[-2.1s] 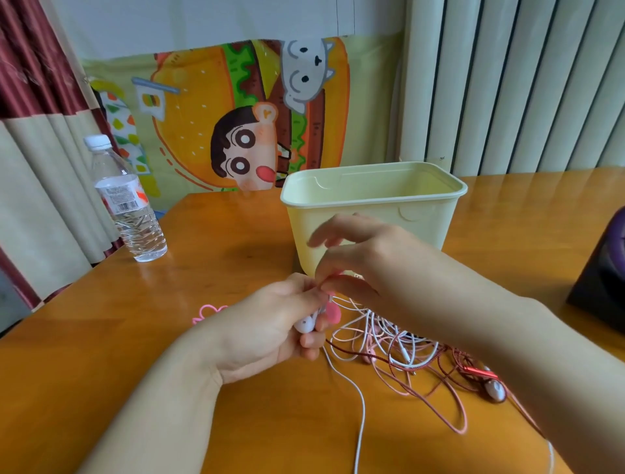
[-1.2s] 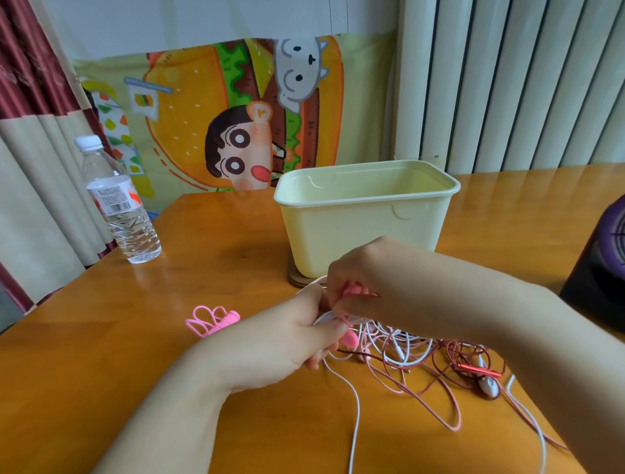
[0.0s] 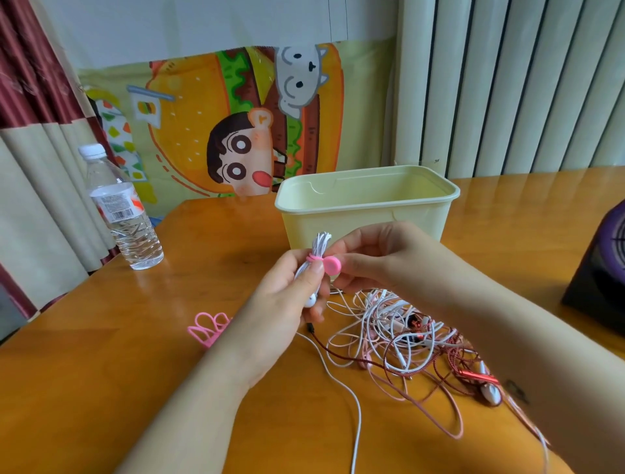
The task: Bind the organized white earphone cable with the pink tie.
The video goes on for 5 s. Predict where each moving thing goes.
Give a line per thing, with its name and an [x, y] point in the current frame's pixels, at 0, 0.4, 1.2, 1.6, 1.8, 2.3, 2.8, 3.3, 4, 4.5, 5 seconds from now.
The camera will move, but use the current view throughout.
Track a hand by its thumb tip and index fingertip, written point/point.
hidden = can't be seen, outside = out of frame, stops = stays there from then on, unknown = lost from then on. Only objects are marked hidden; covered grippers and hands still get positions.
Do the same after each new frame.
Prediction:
coiled white earphones: [314, 268] [313, 270] [318, 281] [321, 285] [313, 282] [314, 285] [308, 285] [312, 299] [317, 275] [309, 270] [294, 257]
pink cable tie: [329, 265] [326, 261] [332, 266] [336, 273] [326, 275] [333, 276] [325, 275] [330, 285] [329, 275] [320, 264] [303, 255]
left hand: [325, 262]/[340, 263] [321, 259]/[344, 260] [328, 265]/[343, 268] [330, 270]/[342, 270] [325, 266]/[340, 266] [328, 269]/[338, 277] [321, 270]/[332, 274] [330, 279]/[346, 283] [323, 267]/[338, 250] [314, 255]/[326, 250] [293, 245]/[315, 242]
right hand: [329, 265]/[325, 267] [320, 267]/[323, 260] [336, 265]/[327, 263] [342, 270]/[327, 269] [324, 277]/[323, 275] [330, 271]/[330, 270] [339, 282]/[325, 273] [323, 293]/[320, 287] [325, 269]/[326, 273] [342, 263]/[338, 256] [356, 278]/[343, 276]

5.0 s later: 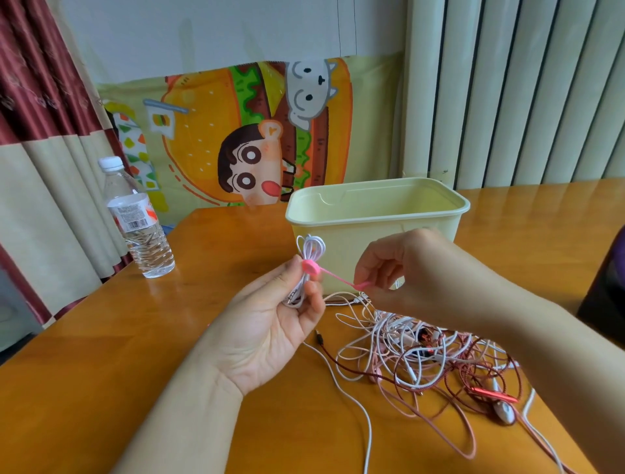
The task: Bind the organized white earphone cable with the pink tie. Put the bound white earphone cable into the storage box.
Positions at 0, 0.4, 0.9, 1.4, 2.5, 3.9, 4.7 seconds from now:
coiled white earphones: [306, 271] [322, 289] [324, 288] [335, 300] [338, 310] [342, 310] [366, 170]
pink cable tie: [314, 269] [328, 281] [335, 278] [348, 301] [343, 323] [352, 296] [375, 181]
left hand: [305, 259]/[326, 256] [330, 274]/[346, 262] [333, 274]/[345, 260] [349, 286]/[360, 281] [367, 310]/[354, 301] [366, 297]/[365, 298] [343, 315]/[351, 301]
right hand: [366, 292]/[353, 290] [337, 298]/[325, 300] [334, 288]/[332, 278] [354, 279]/[338, 255] [349, 293]/[347, 296] [355, 283]/[353, 290] [384, 173]/[385, 164]

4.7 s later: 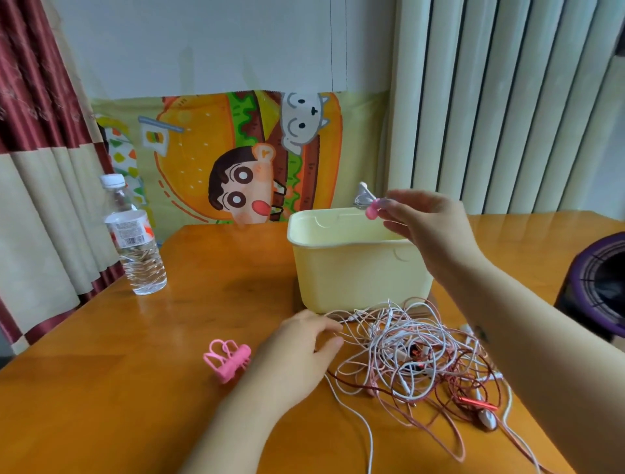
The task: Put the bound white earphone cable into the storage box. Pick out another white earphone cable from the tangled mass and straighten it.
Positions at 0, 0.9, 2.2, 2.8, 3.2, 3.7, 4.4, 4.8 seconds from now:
white earphone cable: hidden hidden [353, 380] [346, 358] [340, 300] [354, 175] [265, 50] [287, 28]
tangled mass of earphone cables: [412, 358] [429, 370] [450, 400] [445, 397] [436, 387] [460, 385] [444, 360] [500, 348]
left hand: [343, 331]/[350, 318] [374, 338]/[388, 335] [343, 334]/[357, 389] [333, 345]/[348, 341] [345, 333]/[358, 330] [319, 190]/[309, 139] outside outside
right hand: [382, 204]/[382, 196] [393, 316]/[380, 324] [387, 364]/[385, 368] [362, 339]/[352, 332] [369, 288]/[372, 291] [403, 202]/[402, 209] [443, 205]/[445, 217] outside/[481, 19]

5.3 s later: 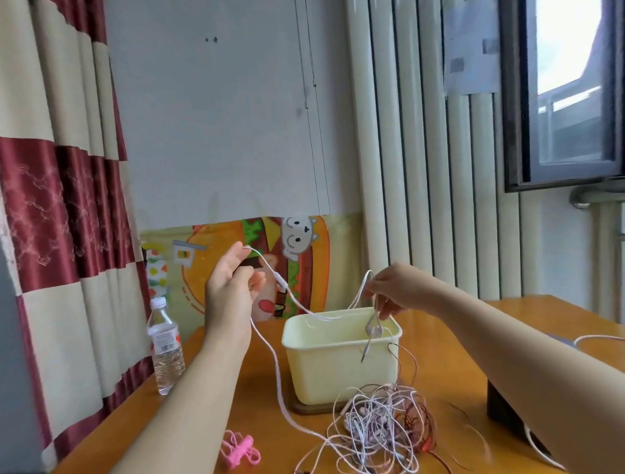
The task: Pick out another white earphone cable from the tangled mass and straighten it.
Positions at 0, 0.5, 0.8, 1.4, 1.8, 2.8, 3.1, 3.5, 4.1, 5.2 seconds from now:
white earphone cable: [285, 285] [282, 233] [293, 280] [288, 288] [295, 307] [346, 467] [307, 354] [249, 335] [171, 383] [191, 393]
tangled mass of earphone cables: [383, 425] [381, 418] [382, 424] [378, 428] [378, 428] [389, 436] [375, 441] stops
left hand: [247, 268]/[242, 240] [236, 237]/[227, 210] [261, 261]/[259, 234] [260, 265]/[261, 236] [278, 277]/[289, 254] [342, 444]/[341, 452] [301, 342]/[314, 350] [210, 285]/[227, 285] [149, 352]/[163, 353] [184, 343]/[202, 353]
right hand: [370, 283]/[368, 301] [365, 259]/[356, 276] [361, 281]/[358, 297] [371, 328]/[371, 344] [345, 334]/[350, 342] [354, 403]/[359, 425] [337, 340]/[333, 362] [285, 343]/[281, 373] [180, 373]/[176, 396] [208, 313]/[198, 322]

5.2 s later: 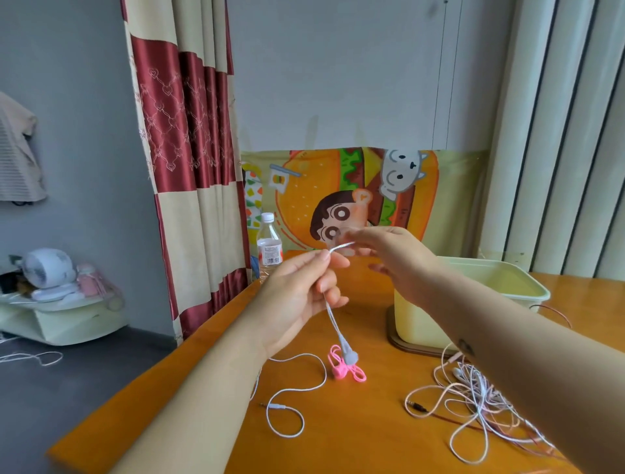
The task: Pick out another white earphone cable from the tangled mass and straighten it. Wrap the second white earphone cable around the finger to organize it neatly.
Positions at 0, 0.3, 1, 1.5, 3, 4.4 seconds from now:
white earphone cable: [330, 303] [328, 312] [362, 295] [359, 306] [348, 292] [343, 301]
left hand: [331, 252]/[351, 266] [322, 244]/[342, 257] [367, 253]/[384, 256] [353, 283]/[362, 274] [333, 269]/[344, 260] [332, 279]/[343, 270]
right hand: [345, 228]/[333, 236] [353, 271]/[343, 289] [382, 249]/[355, 266] [366, 320]/[380, 341] [366, 318]/[360, 337] [391, 329]/[386, 345]

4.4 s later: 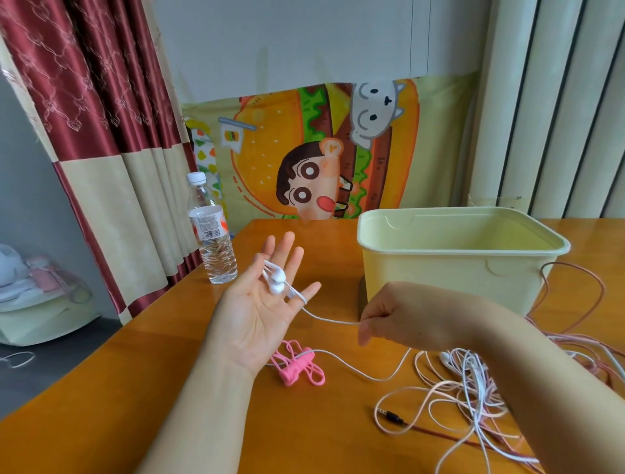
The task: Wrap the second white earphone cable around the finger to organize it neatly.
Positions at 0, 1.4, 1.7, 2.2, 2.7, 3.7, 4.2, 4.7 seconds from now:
white earphone cable: [280, 283] [321, 305] [344, 298] [339, 314] [287, 281] [333, 330] [270, 269] [288, 282]
left hand: [265, 253]/[278, 238] [317, 271]/[345, 291] [348, 276]/[371, 307] [364, 284]/[373, 289] [278, 244]/[304, 242] unknown
right hand: [350, 317]/[346, 337] [339, 240]/[336, 272] [363, 206]/[361, 242] [337, 252]/[351, 284] [302, 300]/[317, 324] [341, 234]/[351, 267] [304, 303]/[308, 331] [320, 273]/[326, 301]

